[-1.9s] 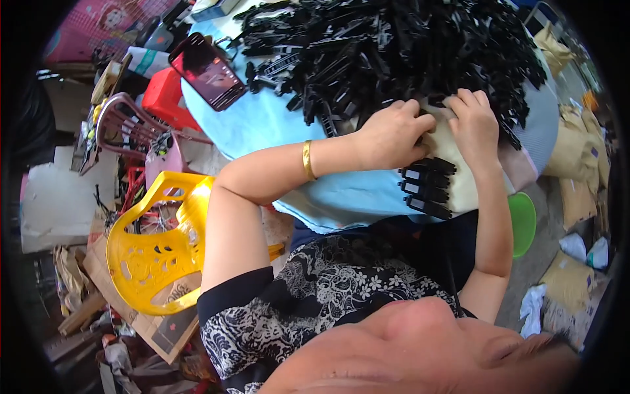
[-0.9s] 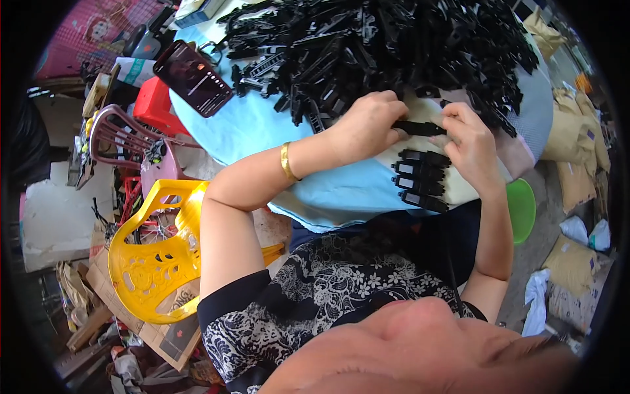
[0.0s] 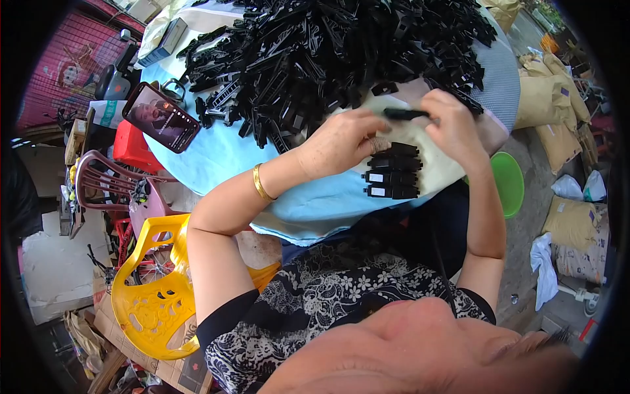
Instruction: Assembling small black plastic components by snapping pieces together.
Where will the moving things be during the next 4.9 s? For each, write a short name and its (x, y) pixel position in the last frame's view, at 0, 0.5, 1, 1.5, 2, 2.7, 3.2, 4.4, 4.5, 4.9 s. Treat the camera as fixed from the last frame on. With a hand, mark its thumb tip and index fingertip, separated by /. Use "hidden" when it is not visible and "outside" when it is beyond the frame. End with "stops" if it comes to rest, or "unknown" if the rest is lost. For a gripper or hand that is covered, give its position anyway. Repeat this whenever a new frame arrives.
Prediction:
long black plastic buckle body: (402, 114) (393, 185) stops
long black plastic buckle body: hidden (388, 134) (391, 132) (387, 129) (388, 133) (388, 177) stops
small black plastic clip: (384, 88) (389, 97) (420, 108) (409, 125) hidden hidden hidden hidden hidden hidden
long black plastic buckle body: hidden hidden hidden hidden hidden hidden (366, 153) (390, 145) (391, 146) (390, 168)
left hand: (379, 151)/(382, 136) (361, 136)/(373, 125) (393, 146)/(392, 126) (370, 135)/(373, 121) (370, 139)/(373, 129) (345, 121)/(342, 110) (369, 157)/(370, 144) (370, 152)/(376, 140) (369, 156)/(374, 139) (297, 168)/(295, 111)
right hand: (422, 121)/(417, 107) (400, 104)/(391, 90) (420, 119)/(420, 100) (418, 133)/(420, 118) (410, 133)/(402, 125) (441, 80)/(436, 69) (414, 148)/(408, 137) (412, 147)/(405, 138) (410, 148)/(407, 139) (389, 141)/(396, 116)

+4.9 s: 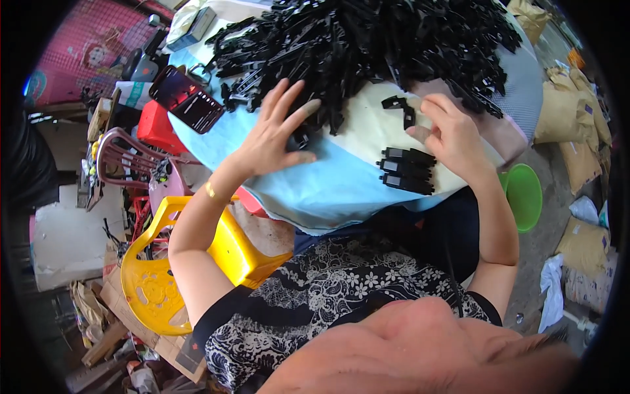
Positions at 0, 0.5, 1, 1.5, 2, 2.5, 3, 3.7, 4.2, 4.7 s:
long black plastic buckle body: hidden hidden hidden hidden (411, 139) (410, 143) (409, 134) (407, 169) stops
small black plastic clip: (408, 117) (430, 112) (423, 137) (428, 136) (442, 117) (440, 126) hidden hidden hidden hidden
long black plastic buckle body: hidden hidden hidden hidden hidden hidden hidden (391, 114) (400, 124) (409, 135)
small black plastic clip: hidden hidden hidden hidden hidden hidden (456, 112) (456, 111) (452, 132) (433, 133)
left hand: (316, 157)/(319, 101) (388, 122)/(403, 92) (395, 126)/(403, 107) (366, 123)/(382, 92) (414, 146)/(416, 134) (400, 151)/(413, 138) (388, 140)/(398, 131) (390, 140)/(385, 108) (377, 127)/(389, 103) (394, 144)/(402, 130)
right hand: (409, 139)/(417, 115) (435, 122)/(433, 99) (432, 136)/(432, 131) (433, 147)/(431, 131) (445, 130)/(448, 120) (444, 138)/(449, 128) (439, 151)/(431, 140) (457, 119)/(459, 103) (456, 141)/(454, 123) (438, 142)/(441, 129)

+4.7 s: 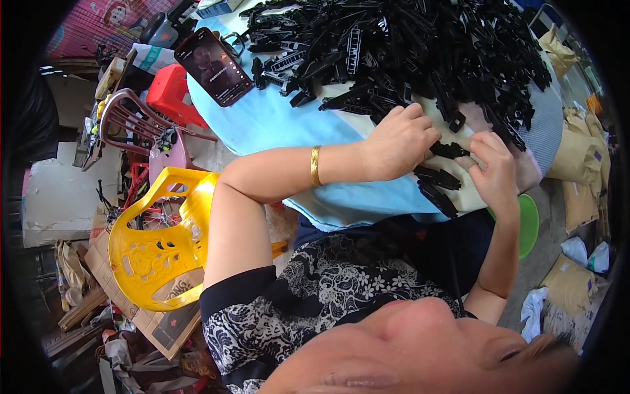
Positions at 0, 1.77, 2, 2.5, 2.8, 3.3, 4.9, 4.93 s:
long black plastic buckle body: (444, 150) (443, 181) stops
long black plastic buckle body: hidden (429, 131) (446, 154) (446, 154) (443, 153) (437, 167) stops
small black plastic clip: hidden (474, 148) (461, 144) (463, 160) hidden hidden hidden hidden
long black plastic buckle body: hidden hidden hidden hidden hidden (439, 127) (442, 144) (442, 145)
left hand: (419, 154)/(430, 142) (403, 138)/(420, 119) (425, 153)/(436, 140) (428, 154)/(432, 140) (422, 154)/(426, 144) (418, 122)/(429, 111) (424, 148)/(426, 137) (424, 148)/(426, 137)
right hand: (462, 160)/(468, 148) (480, 157)/(482, 143) (462, 156)/(471, 147) (464, 171)/(470, 157) (452, 164)/(454, 155) (506, 109)/(514, 104) (454, 155)/(452, 143) (454, 156)/(451, 143)

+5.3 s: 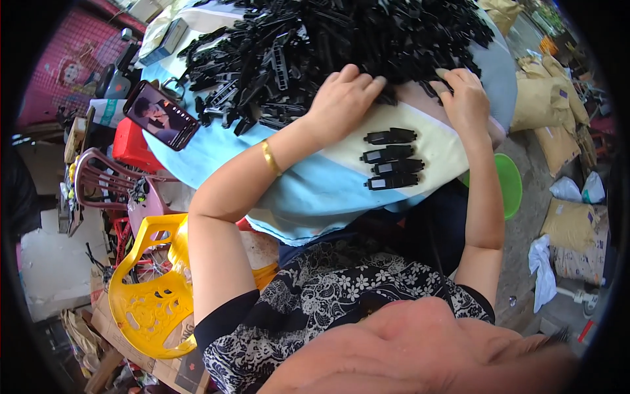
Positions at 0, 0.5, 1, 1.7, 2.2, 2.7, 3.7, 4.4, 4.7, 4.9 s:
long black plastic buckle body: (386, 98) (399, 115) (393, 118) (396, 121) (396, 129) (398, 145) stops
small black plastic clip: hidden (439, 87) (409, 117) (416, 120) hidden hidden hidden hidden hidden hidden
long black plastic buckle body: hidden hidden hidden hidden hidden (396, 98) (376, 116) (378, 103) (387, 120) (388, 122)
small black plastic clip: hidden hidden hidden hidden hidden (430, 88) hidden (416, 104) (407, 115) hidden
left hand: (369, 100)/(382, 81) (383, 125)/(390, 110) (375, 126)/(379, 113) (367, 123)/(374, 112) (384, 122)/(386, 106) (374, 102)/(383, 91) (361, 119)/(385, 116) (361, 112)/(368, 99) (377, 125)/(379, 109) (371, 128)/(369, 114)
right hand: (437, 83)/(441, 73) (440, 78)/(443, 71) (413, 126)/(409, 108) (424, 127)/(423, 117) (421, 116)/(418, 107) (434, 90)/(433, 77) (415, 117)/(416, 108) (413, 118)/(416, 104) (406, 126)/(409, 108) (418, 127)/(412, 116)

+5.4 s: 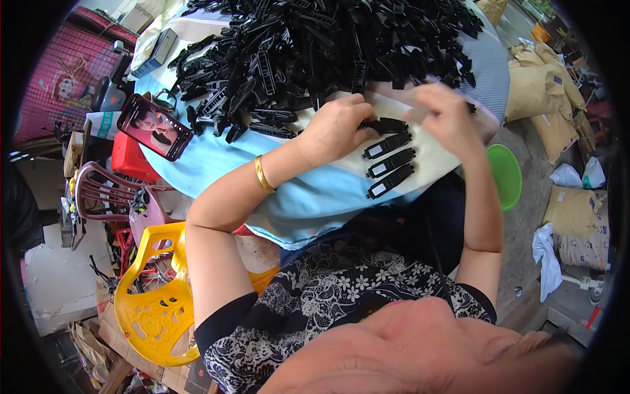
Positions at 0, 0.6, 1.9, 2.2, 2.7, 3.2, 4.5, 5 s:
long black plastic buckle body: (386, 126) (396, 168) stops
long black plastic buckle body: hidden (398, 118) (385, 129) (384, 131) (386, 157) stops
long black plastic buckle body: hidden (400, 98) (400, 98) (400, 98) (414, 118) hidden (382, 118) (393, 139)
small black plastic clip: hidden hidden hidden hidden (456, 77) (436, 91) (406, 113) hidden
left hand: (367, 132)/(365, 123) (380, 133)/(390, 109) (367, 135)/(370, 122) (368, 136)/(369, 125) (398, 123)/(414, 108) (390, 138)/(381, 132) (364, 122)/(367, 113) (379, 144)/(374, 134)
right hand: (412, 115)/(412, 99) (401, 124)/(399, 108) (418, 133)/(420, 124) (404, 135)/(401, 127) (460, 90)/(453, 67) (437, 103)/(434, 92) (411, 122)/(411, 109) (414, 121)/(411, 115)

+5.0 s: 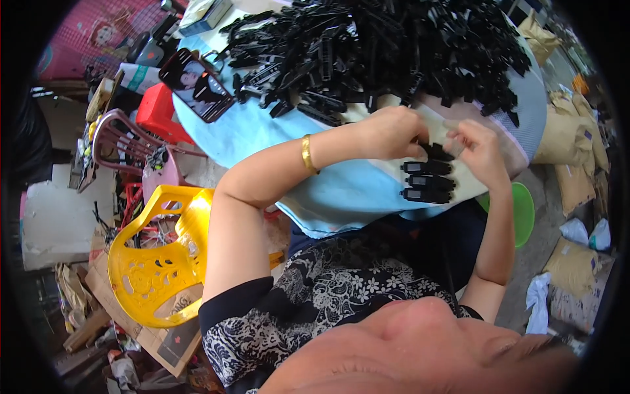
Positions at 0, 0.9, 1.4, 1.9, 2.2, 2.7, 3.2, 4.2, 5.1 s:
long black plastic buckle body: hidden (430, 123) (435, 132) (424, 129) (428, 129) (426, 128) (433, 142) (426, 146) (426, 146)
small black plastic clip: hidden (485, 96) (492, 108) (446, 135) hidden hidden hidden hidden hidden
left hand: (417, 155)/(414, 145) (416, 128)/(428, 118) (420, 135)/(429, 125) (409, 134)/(411, 122) (408, 134)/(412, 122) (406, 131)/(405, 121) (414, 145)/(414, 135) (427, 130)/(426, 119) (419, 136)/(419, 124)
right hand: (454, 142)/(453, 135) (478, 98)/(483, 88) (498, 120)/(498, 103) (447, 146)/(449, 132) (451, 141)/(454, 130) (449, 136)/(451, 127) (497, 119)/(490, 102) (449, 121)/(449, 105) (474, 106)/(477, 96)

